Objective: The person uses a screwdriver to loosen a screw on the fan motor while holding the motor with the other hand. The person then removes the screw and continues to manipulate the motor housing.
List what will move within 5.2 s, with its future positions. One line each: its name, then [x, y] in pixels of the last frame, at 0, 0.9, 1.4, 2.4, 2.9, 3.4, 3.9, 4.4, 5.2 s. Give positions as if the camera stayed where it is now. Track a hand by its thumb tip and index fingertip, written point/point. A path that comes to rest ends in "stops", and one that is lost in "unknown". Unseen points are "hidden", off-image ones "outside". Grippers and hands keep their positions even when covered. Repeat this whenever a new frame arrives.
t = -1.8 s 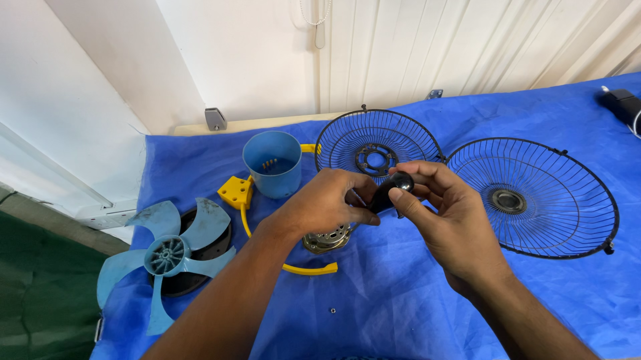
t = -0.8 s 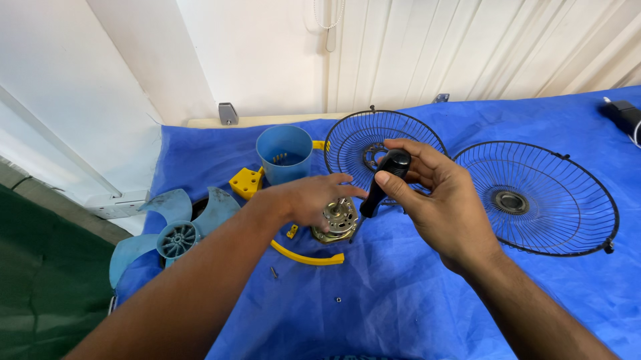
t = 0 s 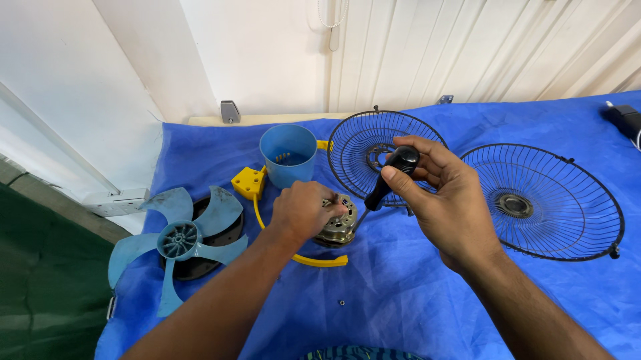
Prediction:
left hand: [347, 211]/[338, 201] [350, 207]/[337, 202] [350, 207]/[339, 202] [352, 208]/[340, 203] [348, 214]/[366, 211] [360, 227]/[364, 215] [354, 225]/[359, 213] [355, 222]/[363, 198] [383, 216]/[386, 200]
right hand: [388, 174]/[394, 144] [376, 174]/[384, 145] [374, 173]/[382, 143] [379, 173]/[386, 140] [374, 182]/[376, 148] [378, 183]/[377, 154] [379, 198]/[373, 156] [391, 192]/[386, 161] [408, 178]/[390, 166]

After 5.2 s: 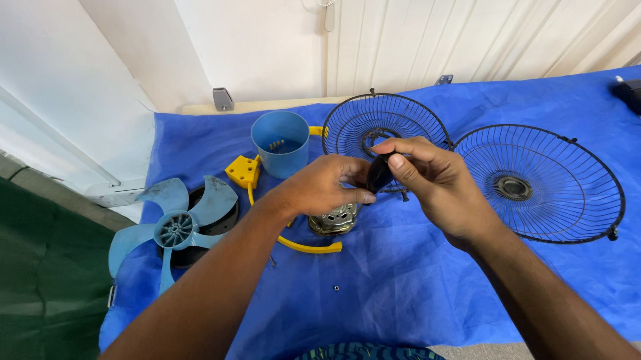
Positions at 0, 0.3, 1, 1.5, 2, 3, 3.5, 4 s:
right hand: [393, 163]/[376, 152] [400, 160]/[392, 145] [398, 164]/[388, 153] [394, 165]/[390, 154] [396, 165]/[385, 149] [389, 159]/[380, 143] [391, 160]/[385, 150] [390, 156]/[384, 142]

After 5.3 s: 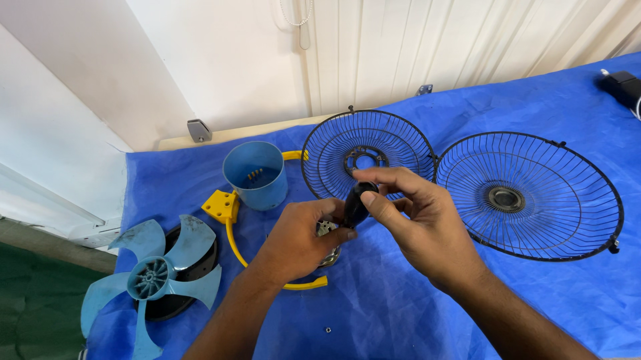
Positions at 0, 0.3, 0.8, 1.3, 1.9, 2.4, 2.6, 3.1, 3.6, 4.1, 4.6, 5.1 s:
left hand: [354, 238]/[350, 222] [357, 234]/[350, 215] [358, 235]/[350, 225] [363, 239]/[350, 224] [355, 238]/[351, 219] [358, 241]/[344, 215] [353, 238]/[353, 211] [356, 235]/[344, 216] [351, 234]/[353, 210] [357, 236]/[340, 217] [351, 238]/[352, 216] [354, 241]/[336, 220]

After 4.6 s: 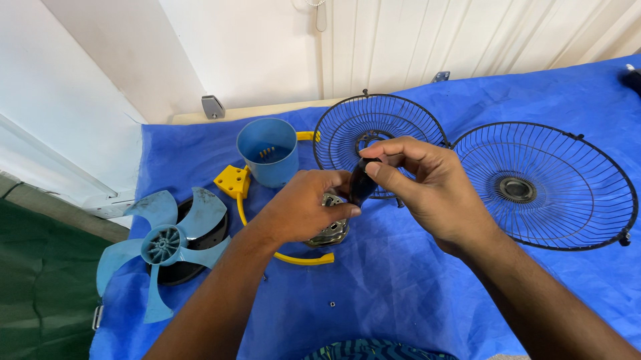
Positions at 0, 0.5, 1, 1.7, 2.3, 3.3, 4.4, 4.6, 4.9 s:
left hand: [360, 213]/[361, 193] [362, 218]/[345, 197] [360, 218]/[352, 198] [360, 216]/[356, 197] [360, 218]/[357, 195] [362, 225]/[348, 208] [360, 223]/[356, 191] [356, 222]/[354, 204] [363, 223]/[347, 202]
right hand: [373, 171]/[364, 156] [368, 170]/[363, 158] [373, 173]/[363, 150] [374, 170]/[361, 155] [370, 176]/[357, 167] [371, 182]/[362, 162] [372, 172]/[357, 164] [373, 175]/[353, 166] [371, 172]/[361, 169]

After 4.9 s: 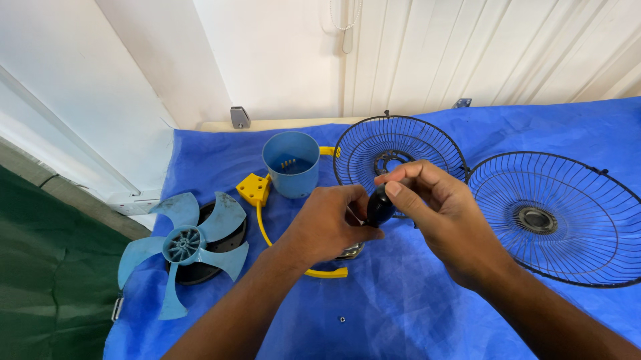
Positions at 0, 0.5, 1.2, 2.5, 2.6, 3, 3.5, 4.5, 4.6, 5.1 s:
left hand: [380, 239]/[365, 217] [378, 239]/[379, 214] [383, 239]/[379, 216] [380, 241]/[371, 222] [383, 238]/[383, 218] [390, 240]/[371, 218] [386, 239]/[381, 220] [384, 240]/[376, 220] stops
right hand: [393, 189]/[383, 186] [394, 193]/[380, 182] [391, 194]/[377, 184] [395, 199]/[383, 190] [397, 197]/[381, 188] [394, 199]/[385, 194] [404, 196]/[384, 185] [401, 197]/[396, 178] [394, 200]/[395, 191] [395, 203]/[383, 188]

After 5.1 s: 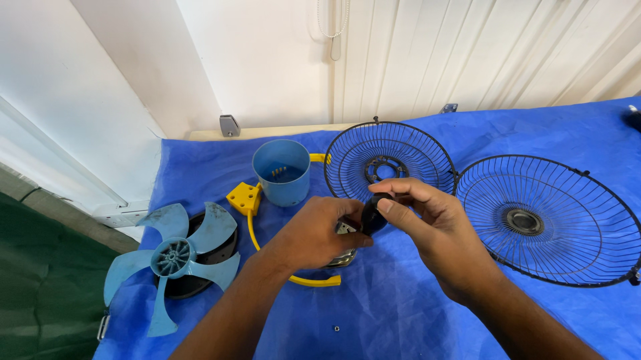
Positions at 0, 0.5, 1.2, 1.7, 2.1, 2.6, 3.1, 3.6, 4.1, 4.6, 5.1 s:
black-handled screwdriver: [372, 219] [368, 220] [375, 219] [380, 220] [377, 222] [377, 220] [386, 223] [380, 223] [378, 217] [376, 218] [383, 219]
left hand: [369, 246]/[363, 227] [367, 251]/[355, 227] [373, 249]/[361, 228] [372, 245]/[369, 224] [372, 246]/[380, 216] [365, 247]/[377, 201] [339, 247]/[353, 229] [334, 230]/[329, 219] [339, 235]/[335, 218] [341, 243]/[341, 214] [340, 242]/[337, 213]
right hand: [384, 210]/[371, 195] [381, 209]/[371, 200] [390, 205]/[385, 197] [399, 205]/[391, 189] [394, 211]/[382, 197] [386, 215]/[384, 189] [397, 214]/[394, 187] [394, 210]/[390, 185] [390, 202]/[386, 182] [388, 199]/[387, 183] [395, 195]/[408, 184]

